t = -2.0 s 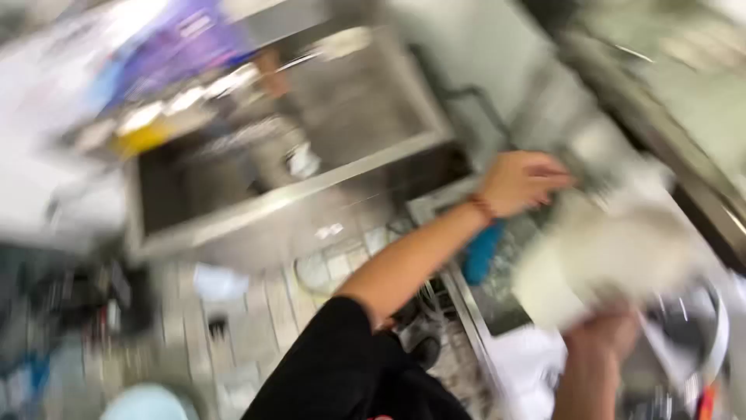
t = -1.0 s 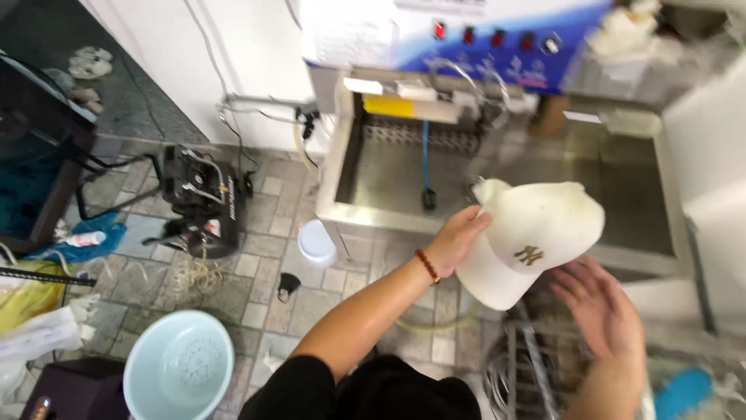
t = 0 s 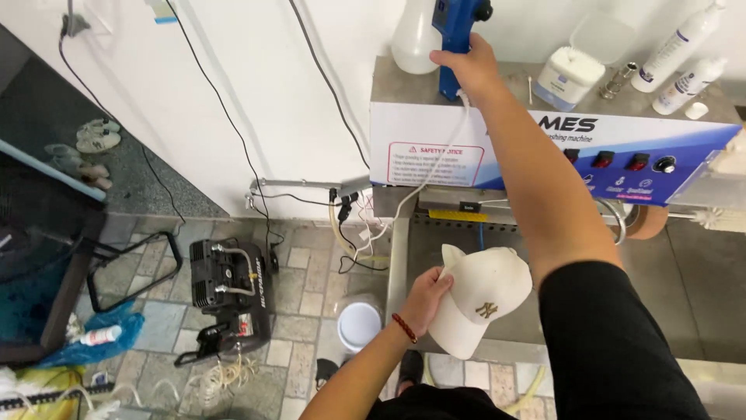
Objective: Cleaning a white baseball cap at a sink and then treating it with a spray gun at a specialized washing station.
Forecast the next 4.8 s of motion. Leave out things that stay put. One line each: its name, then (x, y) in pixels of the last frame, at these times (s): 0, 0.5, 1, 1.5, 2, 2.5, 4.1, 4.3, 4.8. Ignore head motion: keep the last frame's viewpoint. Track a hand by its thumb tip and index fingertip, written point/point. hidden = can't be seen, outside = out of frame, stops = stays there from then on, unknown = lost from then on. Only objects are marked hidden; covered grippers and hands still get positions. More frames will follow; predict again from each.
white baseball cap: (480, 296) (471, 318) (468, 261) (484, 304) (490, 328) (516, 351) (550, 314) stops
blue spray gun with white bottle: (449, 37) (584, 135) outside outside outside outside hidden hidden hidden
left hand: (450, 277)/(456, 279) (441, 285)/(451, 288) (429, 237)/(440, 234) (451, 277)/(461, 276) (453, 306)/(461, 300) (497, 337)/(503, 322) (542, 362)/(514, 306) unknown
right hand: (434, 55)/(449, 41) (549, 162)/(569, 145) outside outside outside outside outside unknown

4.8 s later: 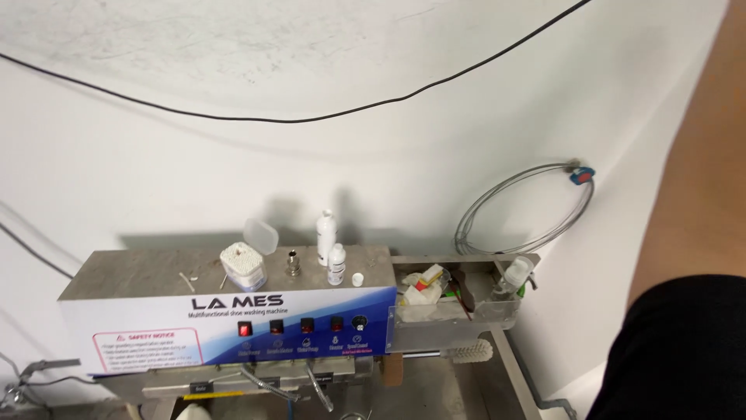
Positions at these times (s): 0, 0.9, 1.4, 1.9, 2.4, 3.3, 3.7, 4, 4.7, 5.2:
white baseball cap: (195, 413) (195, 413) (195, 413) (174, 399) outside (208, 378) (214, 373) (215, 373) (210, 375) (220, 372)

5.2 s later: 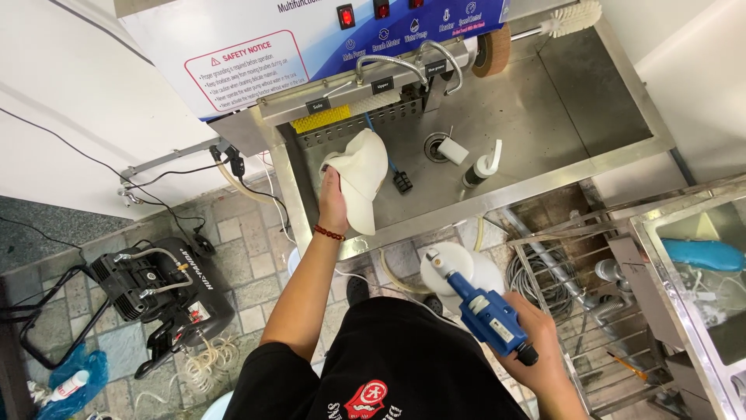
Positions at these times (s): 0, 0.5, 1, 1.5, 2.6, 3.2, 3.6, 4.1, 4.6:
blue spray gun with white bottle: (480, 307) (479, 304) (460, 307) (460, 313) (474, 319) (482, 314) (488, 317) (513, 323) (519, 320)
left hand: (330, 169)/(346, 157) (327, 166)/(350, 154) (324, 164)/(351, 148) (325, 163)/(348, 145) (309, 174)/(333, 149) (305, 173)/(335, 147) (300, 171)/(333, 146) unknown
right hand: (492, 336)/(492, 306) (487, 340)/(492, 307) (477, 339)/(478, 305) (480, 350)/(482, 314) (487, 340)/(488, 313) (486, 336)/(496, 313) (490, 340)/(497, 314) (495, 337)/(510, 312) (496, 329)/(512, 307)

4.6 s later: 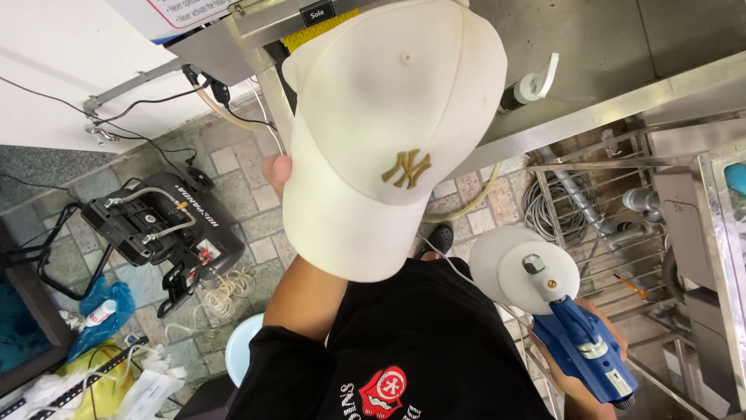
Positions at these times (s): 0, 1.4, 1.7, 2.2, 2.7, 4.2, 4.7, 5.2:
white baseball cap: hidden hidden (411, 109) (388, 120) (379, 114) (403, 162) (397, 161) (409, 189)
blue spray gun with white bottle: (559, 320) (544, 335) (548, 334) (515, 288) (504, 292) (489, 209) (487, 209) (684, 263)
right hand: (530, 326)/(553, 305) (523, 330)/(551, 315) (530, 332)/(553, 317) (510, 324)/(526, 299) (517, 328)/(528, 301) (469, 232)/(478, 224) (466, 233)/(474, 226) (517, 257)/(589, 233)

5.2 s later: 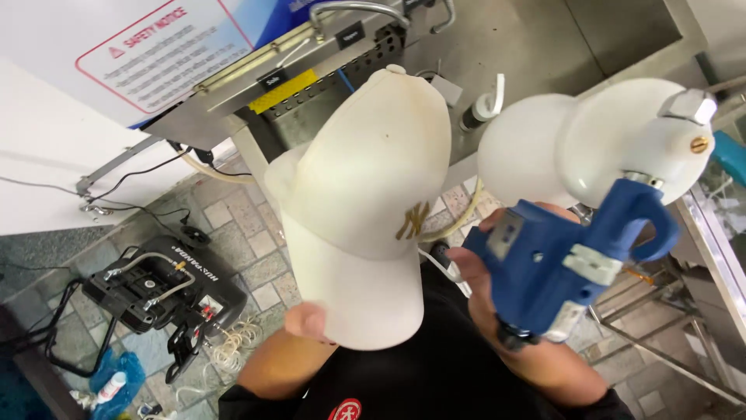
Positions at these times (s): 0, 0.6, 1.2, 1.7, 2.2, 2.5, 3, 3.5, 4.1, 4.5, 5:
white baseball cap: (365, 204) (391, 224) (391, 229) (349, 173) (320, 128) (321, 131) (314, 134) stops
blue spray gun with white bottle: (583, 222) (564, 216) (552, 223) (548, 222) (483, 289) (483, 292) (487, 287) (479, 293) (481, 289) (484, 285) (486, 285)
left hand: (318, 312)/(367, 272) (360, 358)/(401, 325) (365, 367)/(399, 341) (284, 244)/(321, 204) (274, 173)/(298, 127) (274, 176)/(298, 131) (272, 179)/(293, 133) (276, 181)/(295, 135) stops
right hand: (455, 244)/(509, 212) (432, 248)/(458, 210) (425, 258)/(474, 216) (490, 248)/(497, 242) (479, 319)/(484, 287) (478, 319)/(483, 293) (483, 322)/(486, 290) stops

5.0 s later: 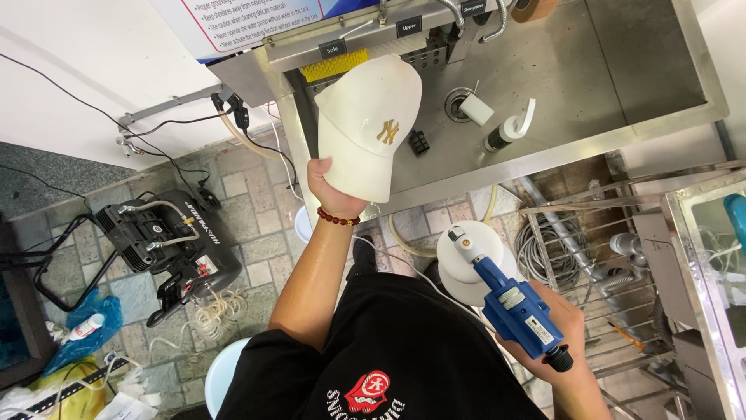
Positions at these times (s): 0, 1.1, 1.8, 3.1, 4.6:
left hand: (325, 160)/(349, 119) (326, 163)/(350, 120) (291, 146)/(338, 118) (343, 177)/(355, 138) (346, 184)/(360, 141)
right hand: (497, 333)/(505, 299) (499, 329)/(509, 296) (506, 331)/(514, 300) (501, 325)/(515, 296) (504, 323)/(519, 294)

